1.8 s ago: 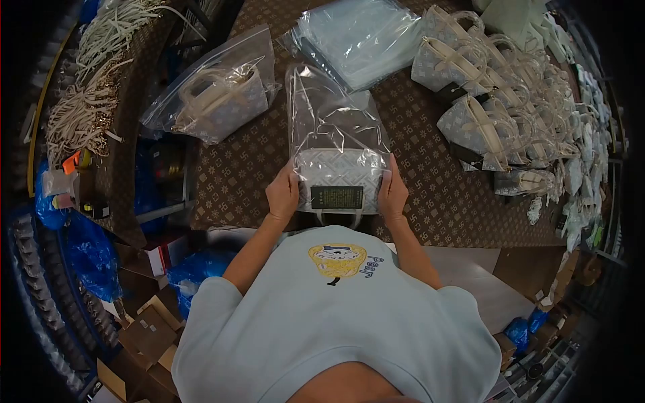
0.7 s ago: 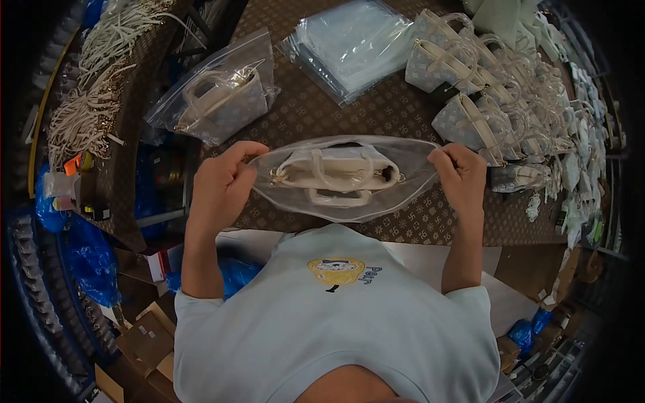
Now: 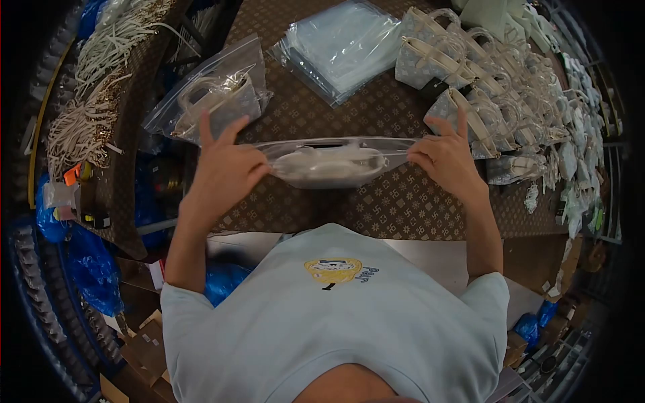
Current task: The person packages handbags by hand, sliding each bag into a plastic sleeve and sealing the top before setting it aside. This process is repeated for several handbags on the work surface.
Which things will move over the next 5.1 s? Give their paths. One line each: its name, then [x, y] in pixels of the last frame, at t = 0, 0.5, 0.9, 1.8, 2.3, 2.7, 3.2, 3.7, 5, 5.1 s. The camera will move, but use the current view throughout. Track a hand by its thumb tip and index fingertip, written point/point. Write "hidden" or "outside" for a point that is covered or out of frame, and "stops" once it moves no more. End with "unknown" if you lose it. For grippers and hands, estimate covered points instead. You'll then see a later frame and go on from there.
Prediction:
white patterned handbag: [329, 165] [326, 166] [325, 165] [297, 168] [332, 174] [329, 181] [320, 191] [308, 196] [276, 135] [262, 120]
clear plastic sleeve: [335, 161] [326, 165] [321, 163] [288, 166] [333, 168] [328, 177] [317, 183] [305, 192] [275, 130] [261, 114]
left hand: [270, 174]/[266, 167] [249, 176]/[246, 174] [241, 182]/[238, 177] [392, 165]/[390, 163] [291, 157]/[290, 157] [236, 153]/[222, 131] [298, 165]/[278, 146] [286, 163]/[289, 159] [256, 163]/[252, 129] [245, 153]/[237, 119]
right hand: [412, 159]/[412, 156] [411, 163]/[414, 153] [404, 163]/[407, 154] [403, 168]/[406, 164] [413, 162]/[418, 163] [426, 169]/[411, 155] [312, 158]/[298, 146] [312, 188]/[316, 175] [277, 152]/[287, 142] [256, 142]/[266, 131]

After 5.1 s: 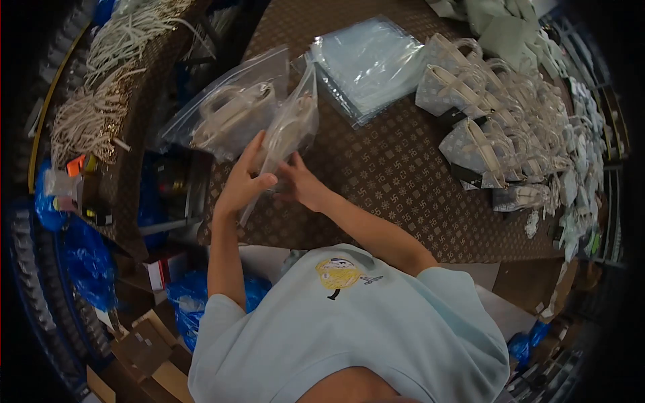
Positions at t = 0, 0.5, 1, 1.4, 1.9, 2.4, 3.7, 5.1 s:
white patterned handbag: [287, 136] [262, 129] stops
clear plastic sleeve: [287, 131] [261, 124] stops
white patterned handbag: [472, 152] [479, 154] [453, 166] [369, 185] [363, 187] [369, 184] [393, 206] [393, 206]
clear plastic sleeve: hidden hidden hidden hidden hidden hidden [398, 141] [375, 175]
left hand: [276, 173]/[264, 135] [305, 195]/[294, 143] [370, 216]/[368, 202] [344, 177]/[343, 177] [357, 190]/[343, 177] [370, 201]/[367, 163] [387, 160]/[400, 143] [384, 208]/[386, 186]
right hand: [282, 160]/[289, 147] [454, 127]/[468, 102] [465, 163]/[475, 160] [395, 207]/[389, 209] [393, 195]/[398, 194] [374, 172]/[374, 154] [430, 183]/[406, 170] [381, 188]/[380, 195]

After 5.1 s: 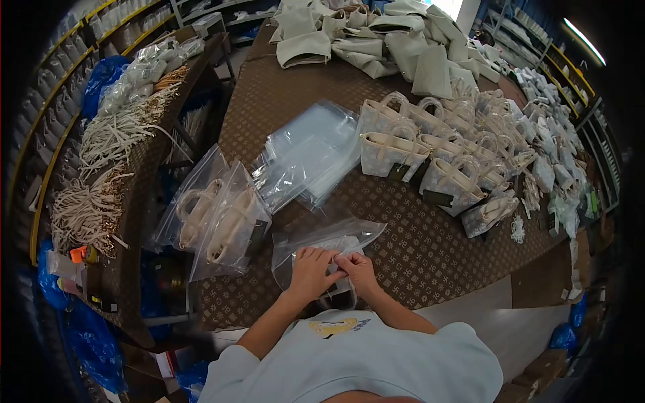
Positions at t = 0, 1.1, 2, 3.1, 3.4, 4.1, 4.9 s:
white patterned handbag: [336, 264] [336, 264] [336, 264] [326, 280] [325, 275] [322, 258] [322, 258]
clear plastic sleeve: [328, 247] [335, 246] [309, 190] [316, 227] [321, 244] [334, 264] [329, 260]
left hand: [341, 272]/[338, 254] [329, 257]/[330, 253] [273, 235]/[272, 229] [286, 270]/[288, 268] [288, 285]/[288, 278] [269, 263]/[273, 252] [266, 271]/[265, 270]
right hand: [337, 257]/[338, 262] [341, 260]/[345, 256] [367, 214]/[361, 212] [365, 249]/[363, 249] [368, 266]/[367, 257] [402, 227]/[409, 240] [399, 249]/[401, 247]

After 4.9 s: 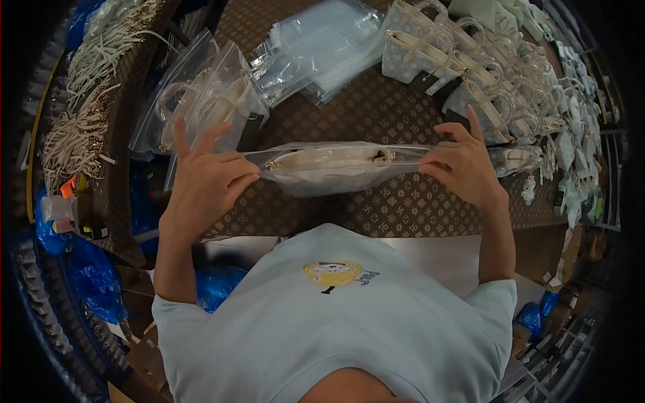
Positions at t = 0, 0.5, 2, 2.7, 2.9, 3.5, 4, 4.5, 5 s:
white patterned handbag: [331, 165] [334, 174] [360, 182] [323, 178] [316, 182] [291, 206] [272, 221] [241, 221] [193, 195]
clear plastic sleeve: [336, 166] [336, 175] [370, 181] [326, 175] [318, 179] [293, 202] [271, 218] [238, 219] [187, 198]
left hand: [252, 176]/[252, 174] [257, 195]/[262, 181] [361, 172]/[358, 171] [311, 170]/[304, 144] [317, 159]/[299, 129] [293, 156]/[296, 140] [227, 188]/[224, 186] [225, 243]/[213, 228] [180, 218]/[193, 202]
right hand: [424, 169]/[426, 167] [421, 177]/[421, 164] [420, 175]/[425, 174] [396, 145]/[375, 144] [342, 132]/[322, 133] [311, 175]/[312, 163] [318, 202]/[322, 200] [284, 220]/[268, 199] [214, 182]/[215, 152]

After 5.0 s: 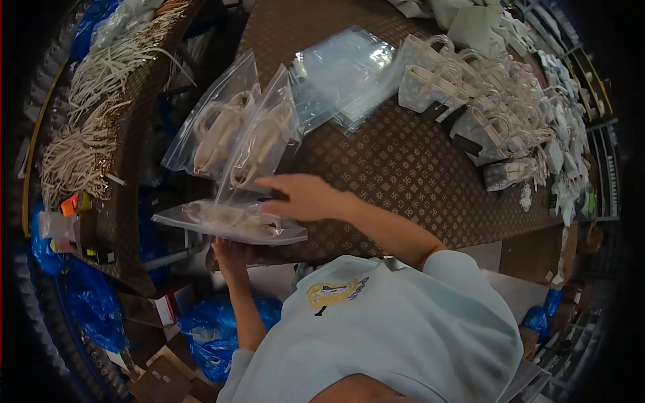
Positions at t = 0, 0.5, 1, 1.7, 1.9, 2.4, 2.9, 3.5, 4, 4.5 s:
white patterned handbag: [230, 220] [246, 221] stops
white patterned handbag: [428, 91] [425, 90] [399, 157] [400, 196] [408, 203] [409, 195] [413, 191] [416, 193] [421, 188] [427, 197]
clear plastic sleeve: hidden hidden hidden hidden hidden [341, 76] [362, 70] [354, 79] [354, 80] [426, 131]
left hand: [212, 244]/[223, 227] [269, 262]/[275, 260] [383, 181]/[388, 180] [392, 191]/[369, 173] [402, 200]/[384, 178] [324, 91]/[305, 76] [358, 64]/[357, 52] [363, 104]/[347, 80] [346, 83]/[341, 86] [423, 163]/[423, 161]
right hand: [271, 204]/[267, 174] [441, 76]/[438, 60] [444, 152]/[434, 155] [417, 182]/[414, 167] [423, 191]/[425, 171] [408, 198]/[407, 173] [409, 198]/[408, 173] [408, 196]/[408, 172] [411, 194]/[410, 171] [439, 159]/[430, 161]

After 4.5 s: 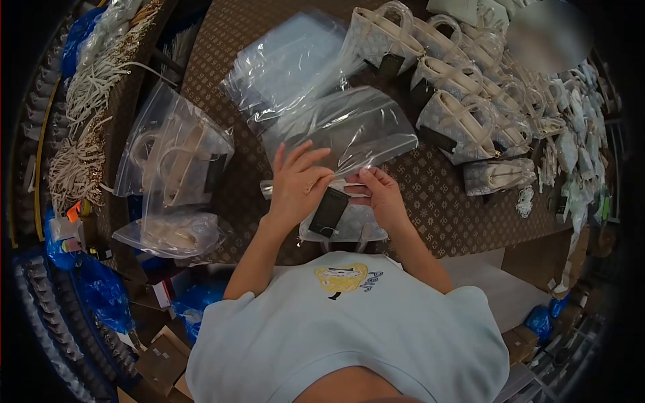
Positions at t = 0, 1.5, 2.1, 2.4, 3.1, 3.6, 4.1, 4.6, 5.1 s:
clear plastic sleeve: [341, 136] [346, 170] [343, 170] [344, 169] [334, 181] [333, 180] [341, 118] [345, 141] [344, 163]
left hand: [330, 180]/[330, 177] [340, 214]/[346, 211] [338, 220]/[342, 211] [337, 217]/[342, 207] [328, 198]/[330, 193] [269, 188]/[267, 187] [287, 160]/[289, 155] [297, 171]/[308, 171] [300, 204]/[301, 195]
right hand: [362, 170]/[353, 172] [350, 203]/[349, 207] [348, 211]/[343, 209] [349, 210]/[345, 208] [347, 224]/[356, 217] [398, 174]/[403, 175] [407, 157]/[403, 154] [396, 178]/[387, 176] [393, 202]/[394, 187]

